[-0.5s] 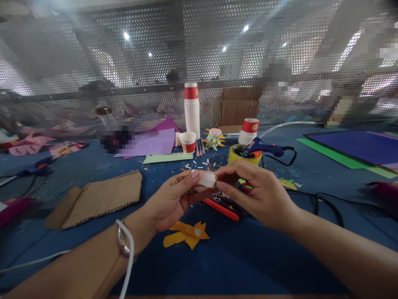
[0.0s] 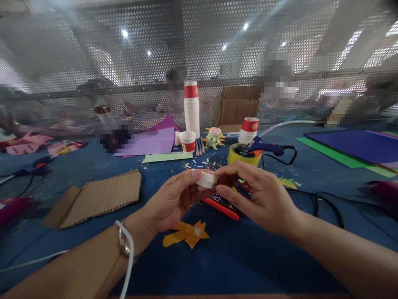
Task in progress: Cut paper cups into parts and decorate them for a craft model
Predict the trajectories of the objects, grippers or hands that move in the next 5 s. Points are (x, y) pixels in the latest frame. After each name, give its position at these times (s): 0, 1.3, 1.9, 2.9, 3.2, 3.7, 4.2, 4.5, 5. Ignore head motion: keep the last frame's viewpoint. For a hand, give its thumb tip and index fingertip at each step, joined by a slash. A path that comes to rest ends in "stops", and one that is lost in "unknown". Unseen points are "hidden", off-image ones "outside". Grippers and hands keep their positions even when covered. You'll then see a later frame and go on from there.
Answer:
small white paper cup piece with orange tab: (207, 179) (207, 181) (203, 180) (211, 191) (212, 190) (211, 185) stops
left hand: (203, 170)/(211, 172) (212, 179)/(216, 177) (216, 187)/(210, 164) (221, 209)/(225, 192) (221, 203)/(225, 192) (222, 202)/(219, 179) (219, 200)/(212, 166) stops
right hand: (218, 188)/(214, 179) (219, 189)/(218, 193) (218, 189)/(216, 191) (214, 193)/(219, 198) (214, 191)/(219, 197) (215, 191)/(220, 198) stops

